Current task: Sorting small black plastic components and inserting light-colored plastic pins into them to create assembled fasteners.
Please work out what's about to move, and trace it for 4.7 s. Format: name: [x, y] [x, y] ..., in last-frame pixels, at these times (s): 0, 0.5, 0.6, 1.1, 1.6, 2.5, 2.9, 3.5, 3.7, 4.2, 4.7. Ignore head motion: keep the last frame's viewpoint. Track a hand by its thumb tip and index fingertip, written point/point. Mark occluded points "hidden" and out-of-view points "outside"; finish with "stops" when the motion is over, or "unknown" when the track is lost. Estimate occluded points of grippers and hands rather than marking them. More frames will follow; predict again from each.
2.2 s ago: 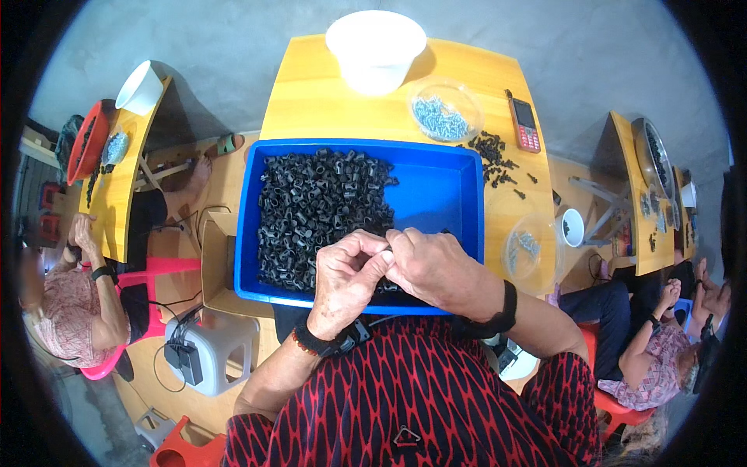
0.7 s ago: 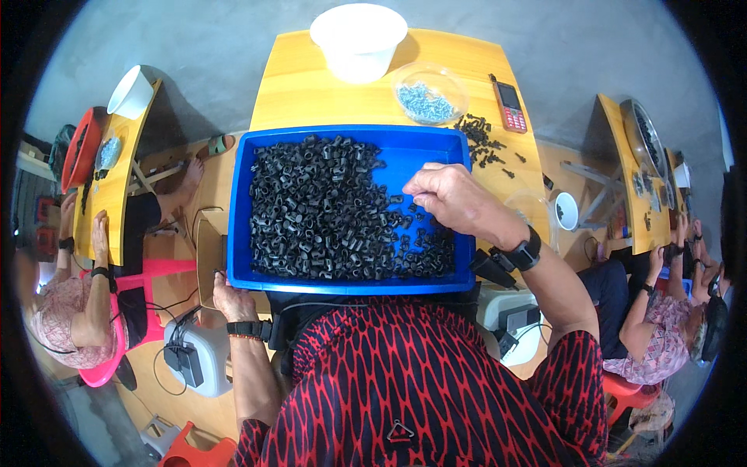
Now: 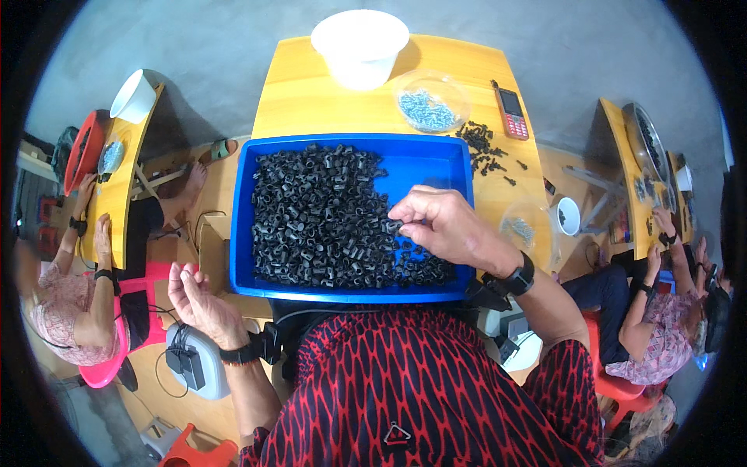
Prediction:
black plastic housing: hidden [380, 269] [385, 273] [398, 250] stops
small silver spring pin: hidden hidden hidden hidden hidden [461, 234] [438, 237] [429, 239] [425, 235] [416, 237] [408, 239]
left hand: [181, 276]/[178, 271] [368, 269]/[364, 259] [381, 276]/[376, 266] [399, 254]/[397, 243] unknown
right hand: [408, 228]/[400, 221] [396, 274]/[398, 260] [404, 276]/[406, 265] [542, 237]/[540, 233] [527, 252]/[526, 248] [469, 240]/[465, 220] [447, 237]/[436, 222] [435, 242]/[427, 229] [433, 238]/[429, 227] [427, 240]/[425, 232] [416, 243]/[416, 233]

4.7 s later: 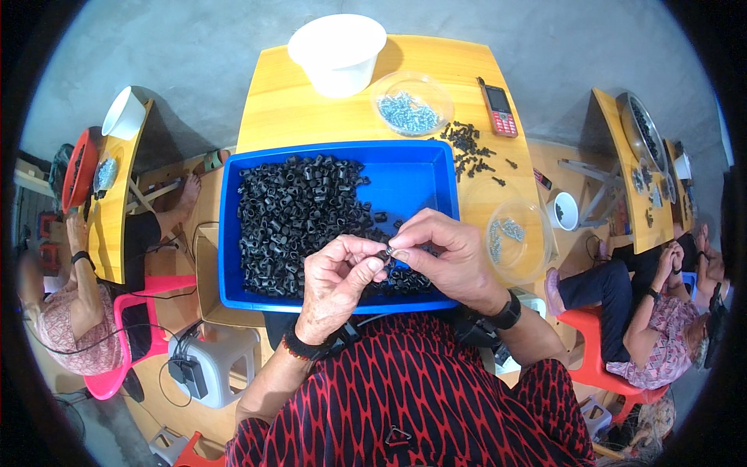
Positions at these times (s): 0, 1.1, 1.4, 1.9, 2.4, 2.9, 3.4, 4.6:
black plastic housing: [383, 257] [380, 258] [382, 258] [374, 251] [357, 241] [363, 242] [365, 244] hidden
left hand: [378, 260]/[379, 247] [378, 261]/[375, 252] [378, 259]/[377, 251] [373, 257]/[371, 249] [357, 242]/[358, 232] [363, 245]/[364, 235] [365, 248]/[364, 239] [369, 249]/[369, 244]
right hand: [399, 253]/[398, 244] [397, 262]/[391, 251] [396, 260]/[392, 252] [408, 258]/[394, 241] [415, 226]/[415, 225] [390, 235]/[380, 228] [380, 236]/[373, 226] [388, 257]/[372, 246]

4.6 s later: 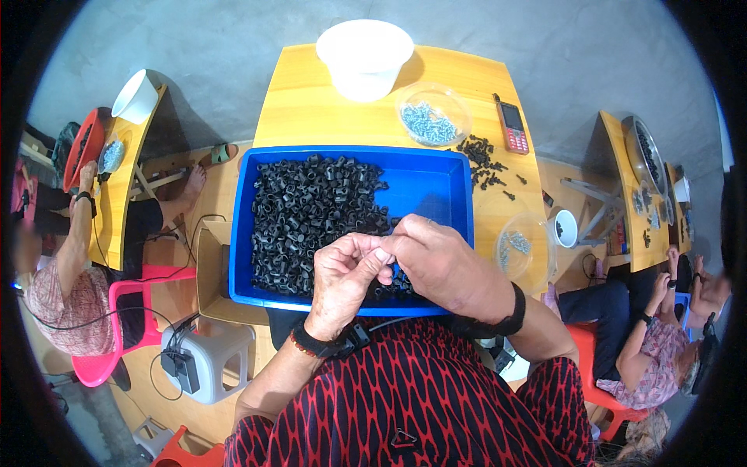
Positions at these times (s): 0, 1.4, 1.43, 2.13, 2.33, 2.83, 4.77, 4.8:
black plastic housing: hidden hidden hidden [284, 254] [182, 273] hidden hidden hidden
black plastic housing: hidden hidden hidden hidden hidden [397, 236] [395, 265] [396, 264]
left hand: [386, 252]/[385, 247] [385, 259]/[385, 259] [385, 258]/[386, 258] [281, 261]/[270, 254] [189, 277]/[186, 274] [183, 263]/[172, 267] [400, 266]/[396, 259] [401, 265]/[397, 259]
right hand: [405, 260]/[392, 249] [389, 274]/[393, 239] [389, 273]/[392, 239] [407, 223]/[406, 219] [408, 224]/[407, 217] [409, 238]/[402, 230] [515, 263]/[515, 257] [516, 261]/[515, 255]

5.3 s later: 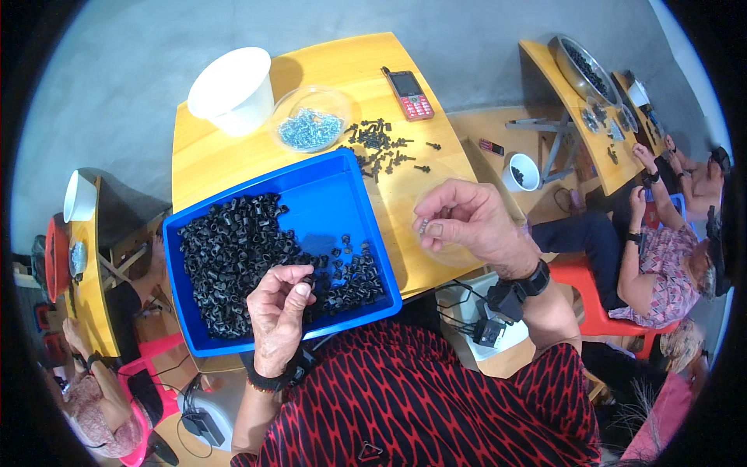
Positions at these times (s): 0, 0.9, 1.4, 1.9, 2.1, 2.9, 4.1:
small silver spring pin: [423, 226] [396, 229] [384, 228] [344, 249] [322, 263] [305, 273] hidden
right hand: [430, 228]/[423, 214] [407, 225]/[396, 215] [392, 226]/[381, 216] [351, 255]/[345, 241] [331, 265]/[325, 259] [316, 270]/[293, 256] [309, 280]/[290, 268]

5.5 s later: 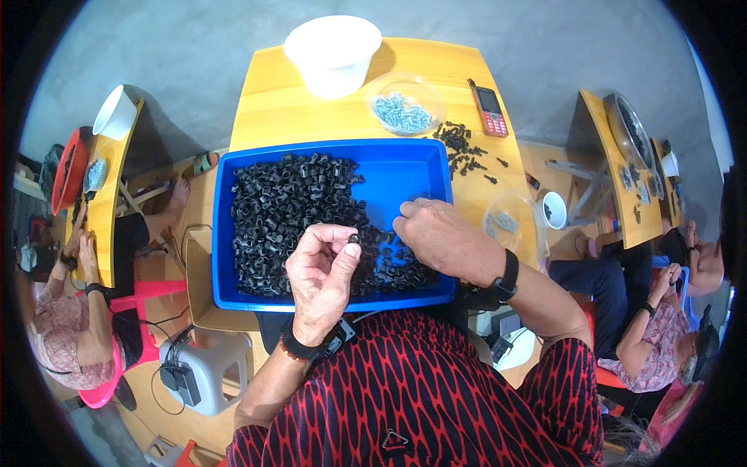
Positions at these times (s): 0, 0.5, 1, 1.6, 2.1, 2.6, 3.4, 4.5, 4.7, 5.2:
black plastic housing: [354, 239] [363, 243] [368, 244] [365, 246] [368, 240] [374, 244] [365, 240] hidden hidden hidden
left hand: [354, 244]/[347, 234] [364, 249]/[361, 239] [365, 249]/[364, 239] [366, 247]/[365, 239] [362, 246]/[361, 242] [370, 251]/[370, 246] [363, 248]/[360, 245] [174, 293]/[165, 295] [186, 269]/[173, 257] [367, 286]/[359, 273]
right hand: [410, 236]/[412, 233] [390, 228]/[384, 219] [380, 237]/[375, 228] [387, 249]/[366, 237] [382, 253]/[375, 221] [376, 264]/[388, 245] [373, 250]/[384, 231] [389, 245]/[389, 234] [384, 244]/[388, 233] [385, 287]/[399, 277]

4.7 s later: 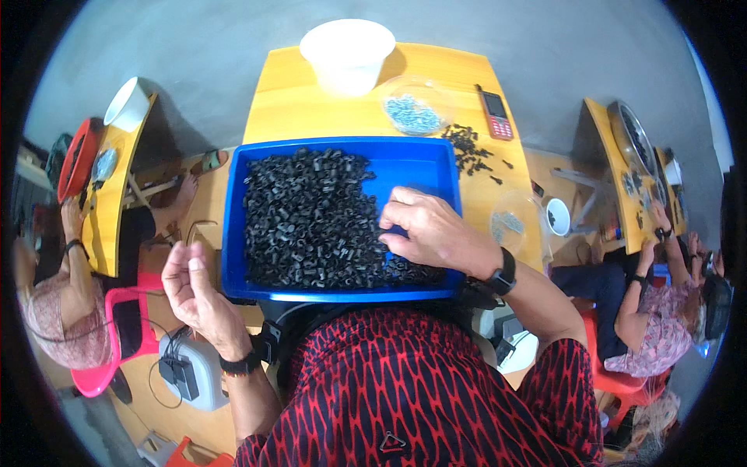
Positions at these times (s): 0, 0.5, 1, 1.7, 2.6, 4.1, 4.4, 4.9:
black plastic housing: hidden [373, 268] [366, 238] [358, 233] [371, 231] [384, 239] stops
small silver spring pin: hidden hidden hidden hidden [446, 221] [392, 238] [389, 229] hidden
left hand: [192, 258]/[180, 246] [373, 277]/[366, 264] [362, 244]/[361, 233] [349, 232]/[351, 229] [366, 232]/[366, 223] [384, 240]/[380, 236] stops
right hand: [390, 238]/[394, 228] [391, 277]/[405, 268] [513, 231]/[513, 229] [511, 238]/[514, 236] [454, 218]/[446, 210] [400, 236]/[392, 229] [401, 230]/[391, 216] [401, 238]/[390, 224]

